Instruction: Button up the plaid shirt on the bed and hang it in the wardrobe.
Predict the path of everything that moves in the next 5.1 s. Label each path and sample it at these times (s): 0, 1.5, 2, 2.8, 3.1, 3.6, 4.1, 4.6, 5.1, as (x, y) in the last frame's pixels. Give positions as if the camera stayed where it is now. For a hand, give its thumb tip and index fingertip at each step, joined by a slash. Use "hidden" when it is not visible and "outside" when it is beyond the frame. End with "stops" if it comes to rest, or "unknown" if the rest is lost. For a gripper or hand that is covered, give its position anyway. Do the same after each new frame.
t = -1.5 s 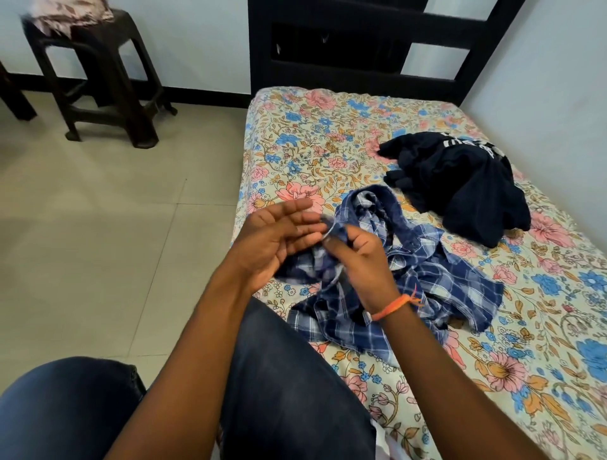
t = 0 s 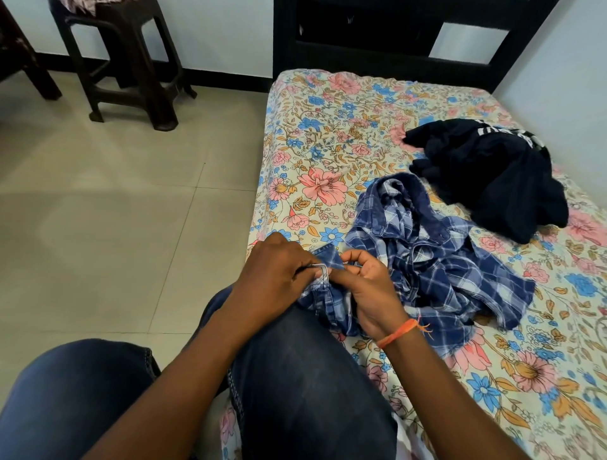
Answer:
left hand: (320, 270)/(318, 273) (324, 265)/(322, 271) (328, 262)/(313, 279) (319, 255)/(318, 272) (320, 256)/(325, 260) (326, 257)/(327, 256) (331, 264)/(326, 274) (326, 259)/(328, 263) (325, 255)/(329, 260)
right hand: (323, 274)/(337, 258) (329, 277)/(353, 260) (333, 278)/(364, 264) (331, 266)/(351, 263) (332, 262)/(346, 258) (329, 261)/(356, 249) (335, 269)/(360, 257) (339, 262)/(366, 257) (332, 261)/(355, 248)

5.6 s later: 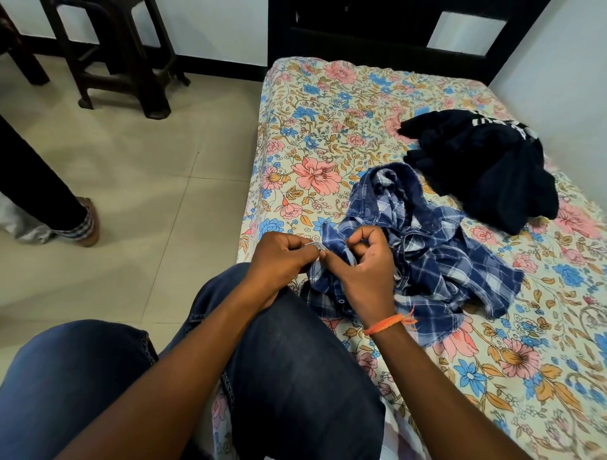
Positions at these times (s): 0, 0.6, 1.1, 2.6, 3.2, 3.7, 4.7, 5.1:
left hand: (318, 251)/(320, 257) (317, 250)/(317, 253) (318, 251)/(328, 253) (318, 241)/(327, 242) (324, 237)/(322, 253) (322, 242)/(317, 260) (323, 243)/(330, 242) (321, 235)/(319, 226)
right hand: (322, 250)/(351, 242) (326, 249)/(352, 242) (326, 248)/(352, 243) (325, 248)/(348, 234) (333, 243)/(332, 247) (336, 246)/(336, 255) (333, 245)/(331, 246) (341, 245)/(343, 246)

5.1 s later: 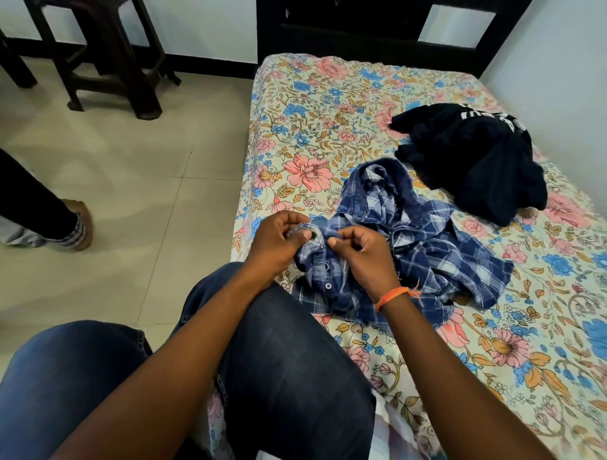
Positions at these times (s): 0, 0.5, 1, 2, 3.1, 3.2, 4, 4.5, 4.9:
blue plaid shirt: (402, 245) (391, 255) (387, 249) (392, 242) (382, 241) stops
left hand: (311, 231)/(309, 223) (330, 235)/(341, 202) (391, 263)/(387, 250) (399, 250)/(403, 246) (324, 270)/(341, 258) (327, 274)/(345, 256) (340, 278)/(344, 272) (342, 276)/(339, 279) (344, 275)/(332, 284)
right hand: (331, 241)/(333, 242) (426, 226)/(425, 226) (488, 245)/(499, 250) (420, 238)/(393, 241) (350, 257)/(378, 237) (354, 252)/(389, 234) (348, 265)/(372, 247) (344, 284)/(368, 245) (347, 278)/(375, 243)

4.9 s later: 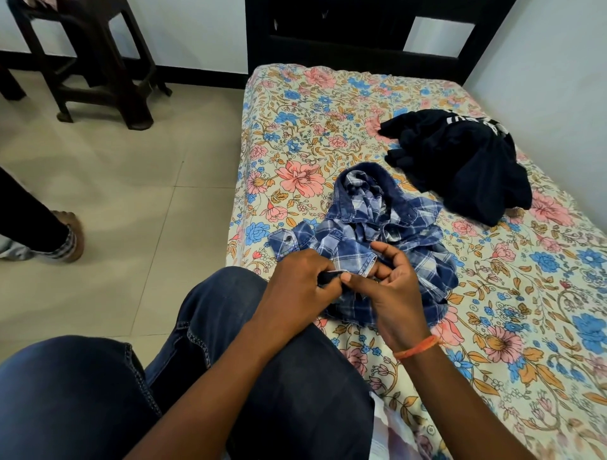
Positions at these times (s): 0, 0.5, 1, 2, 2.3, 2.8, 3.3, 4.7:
blue plaid shirt: (373, 243) (373, 244) (372, 244) (372, 243) (372, 243) (372, 245) (375, 248) outside
left hand: (340, 276)/(327, 285) (337, 279)/(337, 281) (328, 271)/(336, 275) (328, 268)/(329, 281) (326, 262)/(333, 274) (329, 262)/(327, 280) (337, 269)/(336, 277) outside
right hand: (343, 279)/(368, 244) (343, 276)/(364, 244) (335, 271)/(356, 243) (335, 262)/(362, 249) (339, 261)/(339, 252) (343, 267)/(341, 273) (347, 275)/(348, 276) outside

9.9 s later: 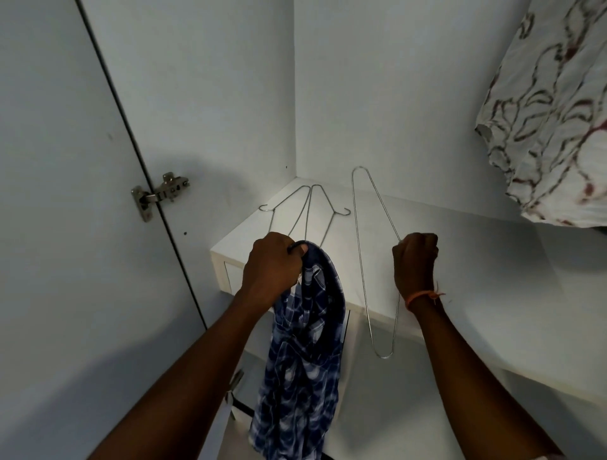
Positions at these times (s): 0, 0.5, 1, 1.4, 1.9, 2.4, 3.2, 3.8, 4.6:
blue plaid shirt: (303, 356) (260, 386) (215, 390) (214, 378) (236, 356) (247, 359) (247, 380) (274, 392) (321, 325)
wire hanger: (378, 259) (331, 252) (334, 210) (316, 194) (269, 249) (280, 276) (301, 282) (319, 287) (378, 211)
left hand: (301, 243)/(287, 264) (267, 260)/(243, 282) (232, 263)/(210, 285) (242, 254)/(215, 271) (196, 209)/(208, 209) (192, 199)/(191, 205) (267, 229)/(283, 236) (260, 265)/(266, 271) (286, 172)/(296, 180)
right hand: (406, 258)/(402, 255) (360, 257)/(357, 261) (349, 215)/(335, 225) (330, 210)/(316, 213) (295, 269)/(285, 267) (313, 304)/(302, 287) (299, 286)/(281, 284) (309, 229)/(307, 209) (372, 123)/(376, 94)

